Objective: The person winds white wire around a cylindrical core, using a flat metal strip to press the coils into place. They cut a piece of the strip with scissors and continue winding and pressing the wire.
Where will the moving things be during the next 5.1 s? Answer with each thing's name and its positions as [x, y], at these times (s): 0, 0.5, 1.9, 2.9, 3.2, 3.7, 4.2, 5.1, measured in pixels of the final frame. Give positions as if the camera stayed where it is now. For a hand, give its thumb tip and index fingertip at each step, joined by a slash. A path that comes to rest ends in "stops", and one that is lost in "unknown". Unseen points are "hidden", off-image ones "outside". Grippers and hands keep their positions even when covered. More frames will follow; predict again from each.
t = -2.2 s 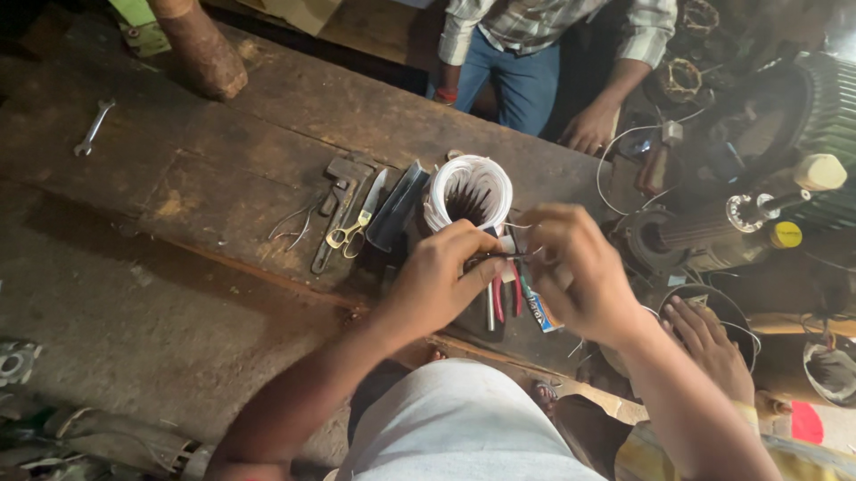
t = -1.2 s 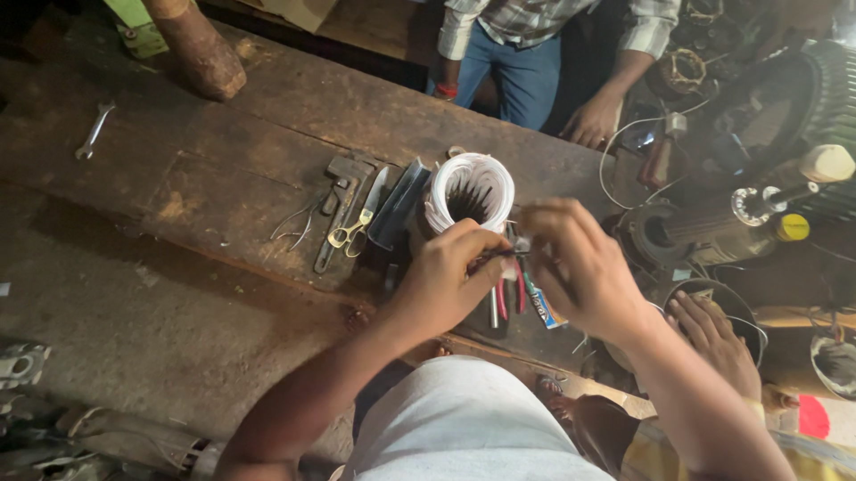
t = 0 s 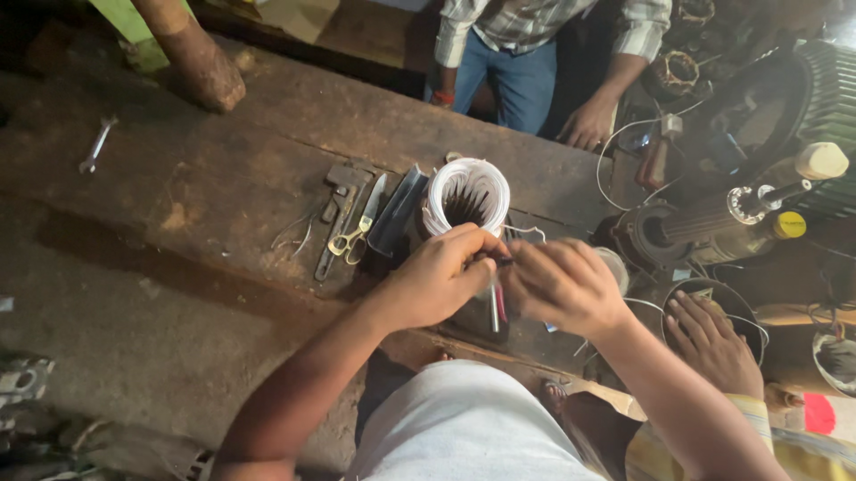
clear tape strip: [496, 281] [507, 229] [496, 299] [499, 308] [508, 237] [494, 294] [512, 237] [512, 230]
white stator lead wire: [508, 254] [505, 233] [510, 250] [511, 252] [503, 235] [515, 249] [510, 238] [508, 238]
left hand: [496, 265]/[504, 253] [493, 268]/[507, 240] [501, 260]/[508, 249] [499, 265]/[507, 250] [500, 273]/[500, 249] [506, 266]/[515, 253] [514, 272]/[515, 255] [504, 269]/[508, 247]
right hand: [520, 265]/[510, 271] [505, 215]/[501, 206] [523, 266]/[512, 270] [514, 266]/[515, 270] [516, 217]/[505, 202] [528, 271]/[517, 275] [519, 220]/[507, 205] [521, 221]/[519, 204]

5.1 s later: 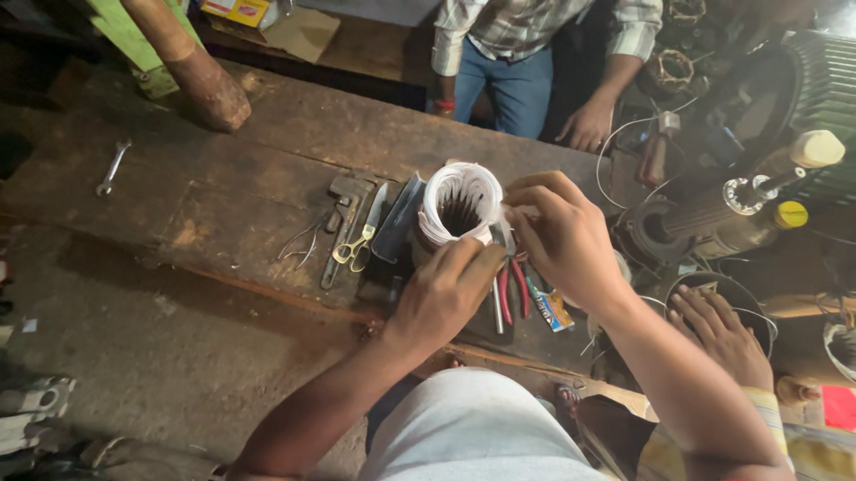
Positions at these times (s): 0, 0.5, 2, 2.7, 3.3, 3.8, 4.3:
clear tape strip: [504, 230] [486, 278] [506, 290] [510, 239] [499, 242] [511, 298] hidden
white stator lead wire: [500, 238] [498, 246] [499, 261] [497, 260] [494, 253] [506, 255] [504, 256]
left hand: [498, 268]/[501, 246] [490, 273]/[490, 255] [488, 270]/[495, 257] [498, 276]/[491, 262] [491, 281]/[492, 259] stops
right hand: [513, 221]/[510, 205] [510, 263]/[503, 253] [514, 281]/[504, 265] [528, 246]/[511, 214] [509, 232]/[499, 215] [528, 280]/[527, 262] [502, 344]/[511, 325]

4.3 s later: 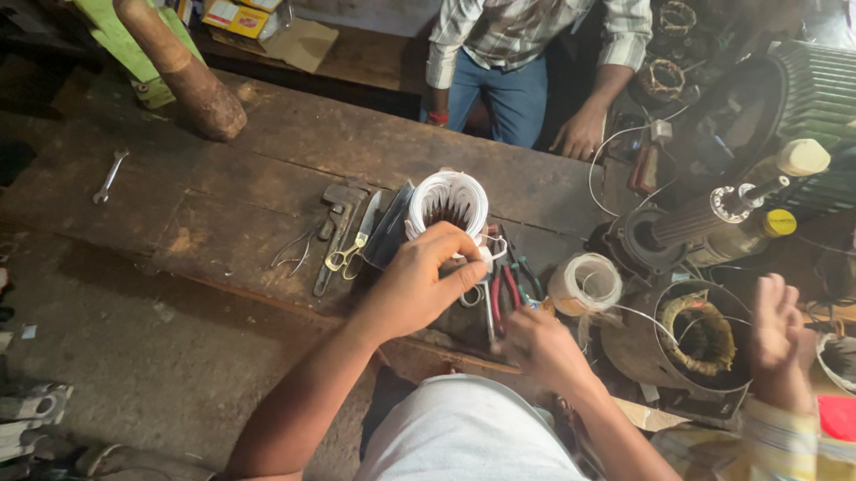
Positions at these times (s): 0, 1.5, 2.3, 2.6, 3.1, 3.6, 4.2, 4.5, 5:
white stator lead wire: [492, 257] [477, 247] [475, 252] [470, 242] [473, 261] [470, 253] [470, 256] [471, 254] [475, 260]
left hand: [482, 264]/[475, 257] [459, 263]/[460, 252] [462, 274]/[460, 257] [465, 276]/[465, 245] [463, 272]/[467, 257] [467, 267]/[464, 253] [459, 263]/[458, 256] [459, 261]/[456, 253] [466, 266]/[461, 255]
right hand: [496, 347]/[505, 327] [535, 255]/[542, 256] [486, 244]/[487, 235] [468, 226]/[466, 217] [475, 285]/[474, 275] [483, 247]/[477, 230] [486, 302]/[488, 264] [477, 263]/[488, 252] [498, 248]/[484, 238]

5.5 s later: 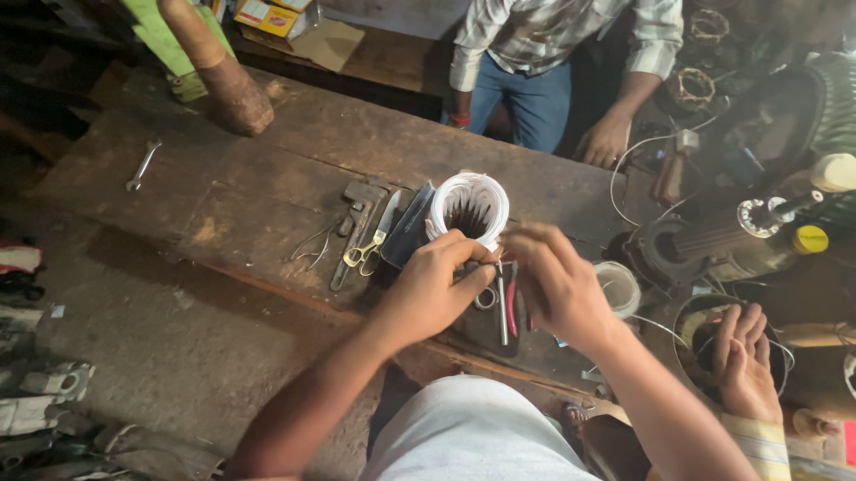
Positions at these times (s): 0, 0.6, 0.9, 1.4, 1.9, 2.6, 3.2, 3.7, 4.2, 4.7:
left hand: [491, 273]/[489, 260] [489, 277]/[493, 253] [494, 266]/[493, 256] [498, 271]/[495, 253] [494, 273]/[498, 263] [503, 271]/[500, 257] [499, 276]/[500, 239] [501, 272]/[502, 250] [494, 270]/[492, 246] [491, 267]/[487, 241]
right hand: [518, 271]/[503, 242] [503, 240]/[502, 230] [521, 274]/[516, 248] [515, 244]/[511, 232] [506, 281]/[512, 264] [521, 270]/[521, 249] [511, 271]/[510, 250] [524, 253]/[524, 242] [505, 268]/[511, 251] [518, 261]/[527, 253]

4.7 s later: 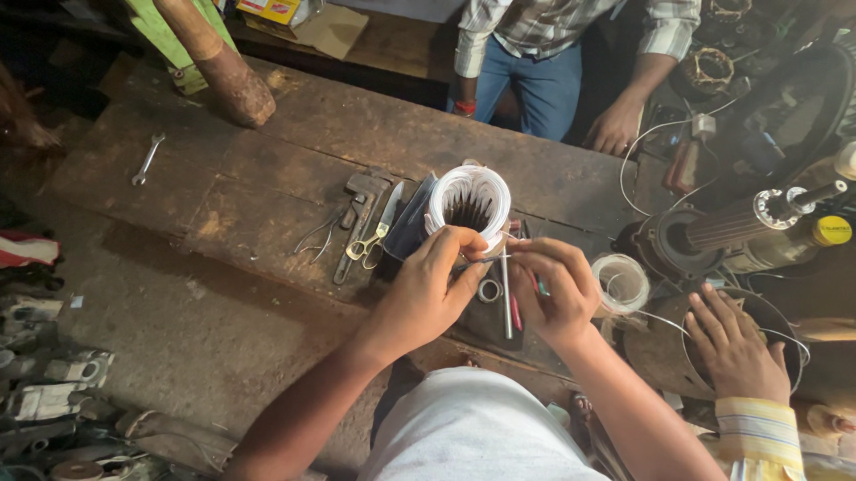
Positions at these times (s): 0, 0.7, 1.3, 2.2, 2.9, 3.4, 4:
black electrical tape roll: [488, 290] [488, 290] [488, 290] [503, 314] [505, 324] [497, 288] [461, 268]
white stator lead wire: [495, 257] [489, 253] [480, 252] [476, 249] [476, 249] [481, 240] [464, 238]
left hand: [483, 267]/[478, 241] [482, 264]/[477, 241] [468, 271]/[463, 249] [473, 339]/[465, 308] [437, 297]/[438, 277] [451, 261]/[453, 254] [436, 261]/[446, 246]
right hand: [512, 260]/[520, 252] [515, 249]/[511, 242] [510, 258]/[513, 242] [508, 339]/[508, 325] [527, 350]/[515, 343] [513, 302]/[498, 273] [461, 292]/[473, 285]

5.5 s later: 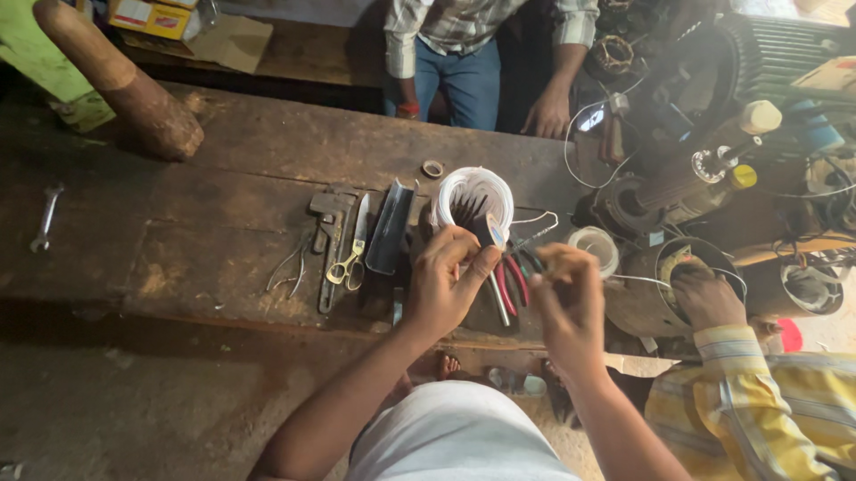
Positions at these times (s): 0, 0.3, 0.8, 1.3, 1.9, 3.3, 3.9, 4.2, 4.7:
black electrical tape roll: [488, 232] [506, 268] [492, 234] [507, 249] [531, 256] [537, 274] [500, 245] [509, 257] [515, 241]
white stator lead wire: [522, 242] [526, 246] [524, 238] [525, 245] [546, 243] [558, 262] [542, 251] stops
left hand: [498, 256]/[485, 261] [498, 267]/[488, 255] [501, 254]/[486, 260] [507, 283]/[488, 267] [518, 265]/[504, 249] [530, 270]/[512, 266] [520, 259]/[503, 273] [529, 276]/[508, 269] [534, 269]/[514, 270]
right hand: [532, 277]/[549, 273] [524, 281]/[535, 271] [526, 282]/[540, 275] [548, 283]/[555, 271] [557, 281]/[576, 278] [550, 287]/[562, 281] [544, 291]/[563, 284] [522, 297]/[532, 285] [565, 285]/[582, 275]

